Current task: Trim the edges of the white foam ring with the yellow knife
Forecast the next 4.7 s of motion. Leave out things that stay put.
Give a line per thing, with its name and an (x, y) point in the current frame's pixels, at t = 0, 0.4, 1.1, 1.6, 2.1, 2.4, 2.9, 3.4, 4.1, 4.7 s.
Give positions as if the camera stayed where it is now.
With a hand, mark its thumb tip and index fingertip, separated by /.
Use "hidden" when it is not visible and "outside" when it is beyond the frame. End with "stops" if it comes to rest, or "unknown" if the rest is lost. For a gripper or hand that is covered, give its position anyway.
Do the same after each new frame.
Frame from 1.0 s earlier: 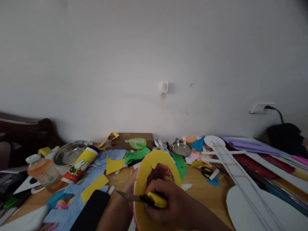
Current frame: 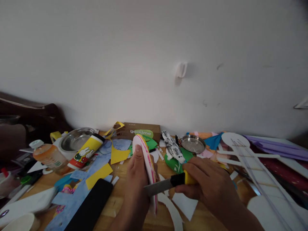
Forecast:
yellow and white foam ring: (149, 172) (152, 174) (155, 175) (154, 175) (158, 176) (158, 177) (157, 174) (161, 177) (164, 179) (167, 184)
yellow utility knife: (172, 182) (175, 182) (178, 178) (175, 181) (173, 182) (173, 183) (176, 181) (173, 182) (174, 180) (175, 179)
left hand: (139, 145)/(150, 163) (148, 145)/(150, 166) (151, 144)/(157, 166) (153, 145)/(153, 165) (157, 146)/(156, 167) (157, 145)/(159, 168) (156, 146)/(160, 171) (160, 148)/(161, 179) (165, 148)/(164, 175) (167, 152)/(165, 177)
right hand: (177, 189)/(184, 175) (177, 189)/(189, 177) (182, 185)/(196, 178) (178, 188)/(193, 182) (178, 189)/(193, 181) (178, 191)/(193, 181) (178, 190)/(194, 181) (178, 191)/(193, 181) (179, 188)/(193, 178) (180, 186)/(195, 177)

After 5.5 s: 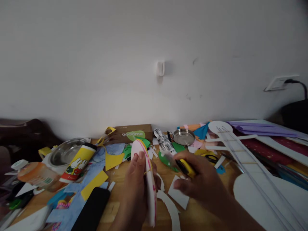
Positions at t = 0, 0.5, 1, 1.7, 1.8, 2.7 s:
yellow and white foam ring: (148, 180) (136, 170) (139, 167) (147, 171) (155, 167) (155, 157)
yellow utility knife: (180, 164) (186, 164) (205, 164) (187, 144) (193, 142) (195, 139)
left hand: (147, 151)/(150, 167) (163, 160)/(149, 154) (142, 151)/(146, 149) (109, 149)/(143, 146) (123, 145)/(144, 148) (139, 145)/(140, 159)
right hand: (171, 179)/(175, 172) (167, 165)/(172, 177) (179, 161)/(173, 152) (172, 148)/(172, 146) (176, 144)/(177, 143) (179, 141)/(179, 142)

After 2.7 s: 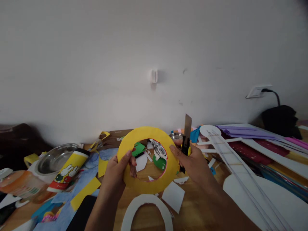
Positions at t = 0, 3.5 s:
yellow and white foam ring: (149, 160) (136, 154)
yellow utility knife: (186, 142) (173, 155)
left hand: (133, 150)/(134, 163) (155, 159)/(154, 157)
right hand: (171, 145)/(171, 145) (161, 152)/(163, 153)

